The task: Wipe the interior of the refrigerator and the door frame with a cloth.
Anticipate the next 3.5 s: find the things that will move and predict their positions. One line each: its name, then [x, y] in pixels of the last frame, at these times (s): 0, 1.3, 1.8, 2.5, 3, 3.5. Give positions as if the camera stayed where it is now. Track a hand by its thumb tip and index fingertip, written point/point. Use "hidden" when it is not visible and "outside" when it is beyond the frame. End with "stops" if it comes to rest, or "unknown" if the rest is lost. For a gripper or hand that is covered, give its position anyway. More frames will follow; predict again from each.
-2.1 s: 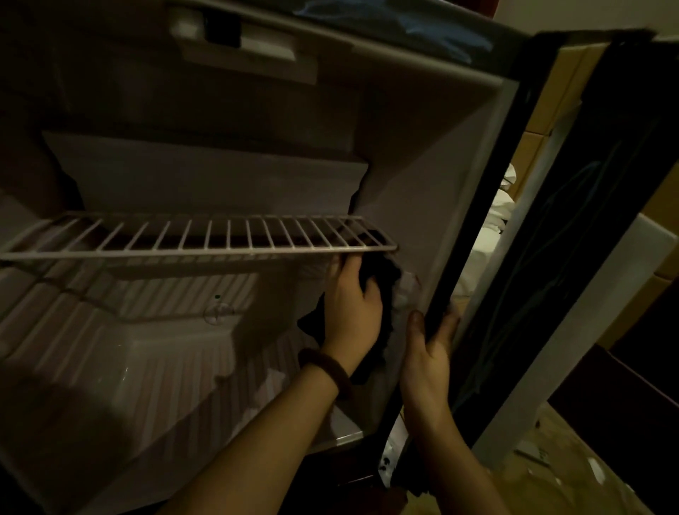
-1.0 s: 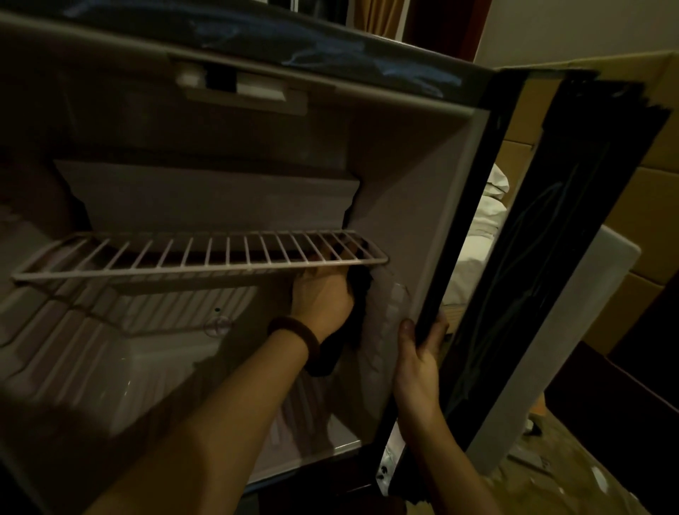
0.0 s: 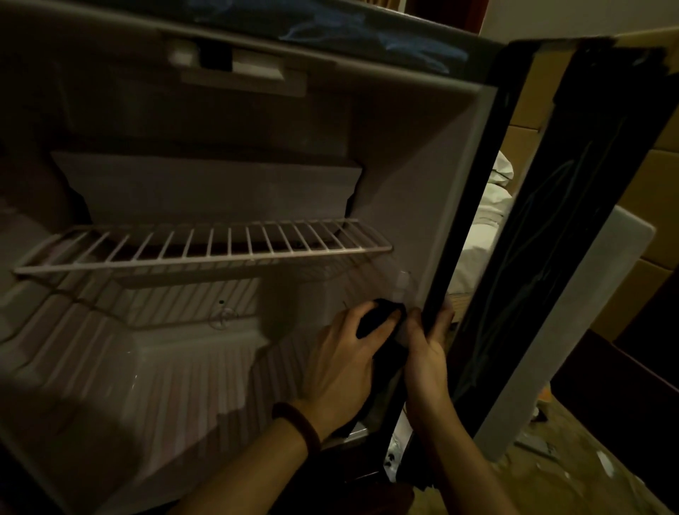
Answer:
dark blue cloth: [386, 359] hidden [354, 364] [355, 375] [345, 370] [366, 366]

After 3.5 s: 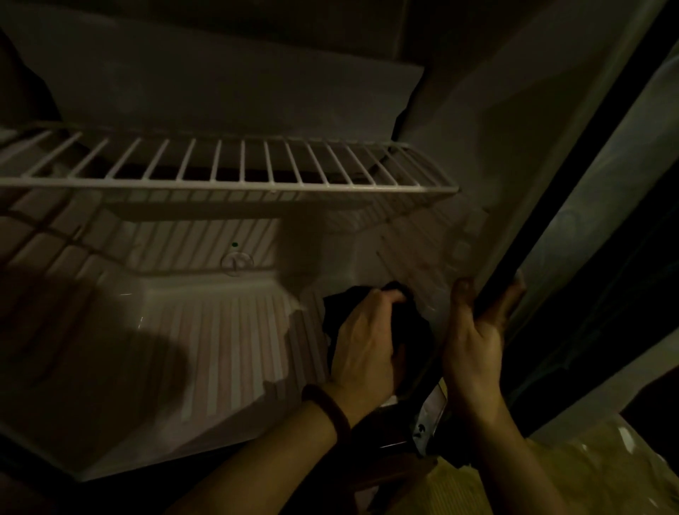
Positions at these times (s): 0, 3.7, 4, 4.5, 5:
dark blue cloth: [405, 329] hidden [499, 36] [458, 10] [400, 65]

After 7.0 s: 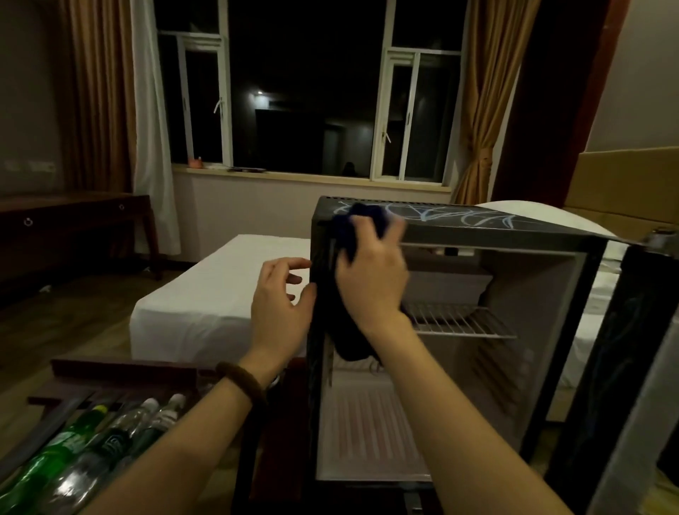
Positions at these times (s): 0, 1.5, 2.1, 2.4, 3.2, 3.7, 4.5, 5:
dark blue cloth: [339, 287] [330, 354] [318, 393] [322, 381] [371, 483] [372, 495] [430, 490] [456, 513]
left hand: [312, 278]/[311, 261] [266, 347]/[283, 332] [283, 373]/[288, 368] [277, 380]/[283, 375] [269, 432]/[276, 423] [275, 435]/[283, 426] [308, 465]/[318, 459] [368, 488]/[379, 482]
right hand: [347, 245]/[356, 217] [307, 319]/[302, 301] [319, 405]/[305, 383] [320, 356]/[315, 330] [321, 509]/[306, 485] outside/[307, 486] [445, 496]/[436, 470] [462, 514]/[470, 488]

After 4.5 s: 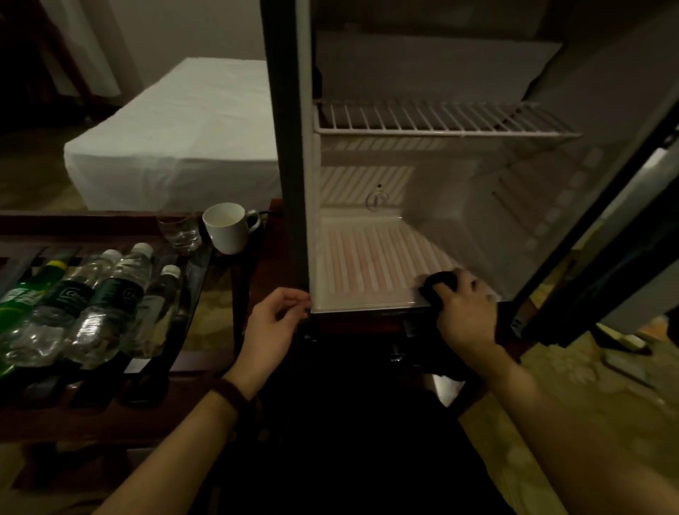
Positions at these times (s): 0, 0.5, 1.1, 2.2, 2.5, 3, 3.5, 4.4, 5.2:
dark blue cloth: [431, 313] [455, 330] [413, 329] [434, 340] [453, 338] [457, 331] [467, 338] [521, 257] [589, 148]
left hand: [300, 302]/[310, 295] [368, 317]/[380, 311] [373, 319]/[386, 313] [359, 320]/[369, 310] [356, 317]/[366, 309] [371, 322]/[380, 314] [404, 324]/[412, 315] [475, 274]/[475, 248] [497, 223]/[517, 197]
right hand: [447, 317]/[438, 296] [462, 330]/[472, 309] [414, 350]/[420, 325] [386, 353]/[384, 338] [402, 351]/[395, 324] [407, 339]/[392, 318] [475, 320]/[482, 298] [516, 256]/[560, 243] [589, 148]/[675, 114]

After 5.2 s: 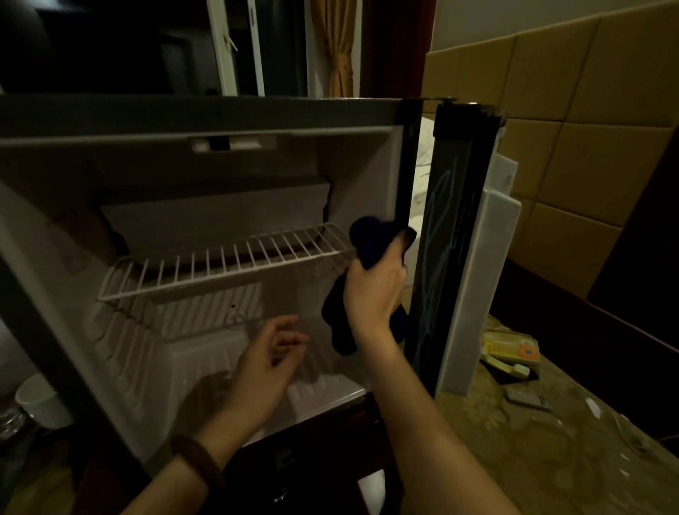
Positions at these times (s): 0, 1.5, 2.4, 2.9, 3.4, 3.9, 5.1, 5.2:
dark blue cloth: [361, 260] [356, 229] [396, 250] [428, 252] [430, 248] [413, 277] [408, 308] [414, 288]
mini refrigerator door: [465, 255] [465, 255] [465, 255] [463, 266] [454, 262] [448, 263] [460, 258] [460, 258]
left hand: [302, 342]/[304, 319] [304, 220]/[305, 192] [403, 217]/[383, 165] [420, 252]/[429, 207] [420, 259]/[440, 208] [399, 291]/[433, 253] [406, 314]/[431, 291] [419, 294]/[437, 271]
right hand: [359, 261]/[404, 229] [366, 199]/[406, 167] [507, 206]/[518, 177] [480, 205]/[485, 184] [471, 204]/[476, 182] [467, 198]/[470, 181] [457, 267]/[495, 238] [451, 302]/[479, 286]

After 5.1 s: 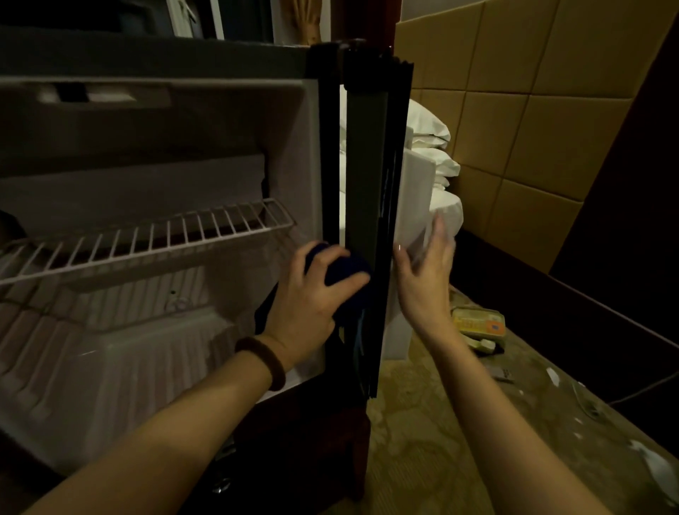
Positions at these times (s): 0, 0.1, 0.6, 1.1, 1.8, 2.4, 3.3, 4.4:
dark blue cloth: [339, 287] [343, 264] [348, 295] [341, 346] [303, 405] [358, 368] [386, 202] [394, 253]
mini refrigerator door: [390, 234] [390, 234] [391, 226] [389, 238] [390, 244] [438, 226] [463, 219] [491, 223]
left hand: [339, 294]/[362, 268] [350, 271]/[366, 245] [348, 300]/[365, 274] [343, 356]/[362, 333] [357, 424]/[370, 397] [358, 329]/[356, 280] [369, 225]/[378, 160] [385, 235]/[388, 180]
right hand: [394, 242]/[435, 209] [391, 279]/[423, 261] [384, 298]/[397, 288] [386, 300]/[396, 287] [388, 303]/[394, 301] [412, 324]/[415, 310] [424, 203]/[433, 203] [432, 207]/[446, 184]

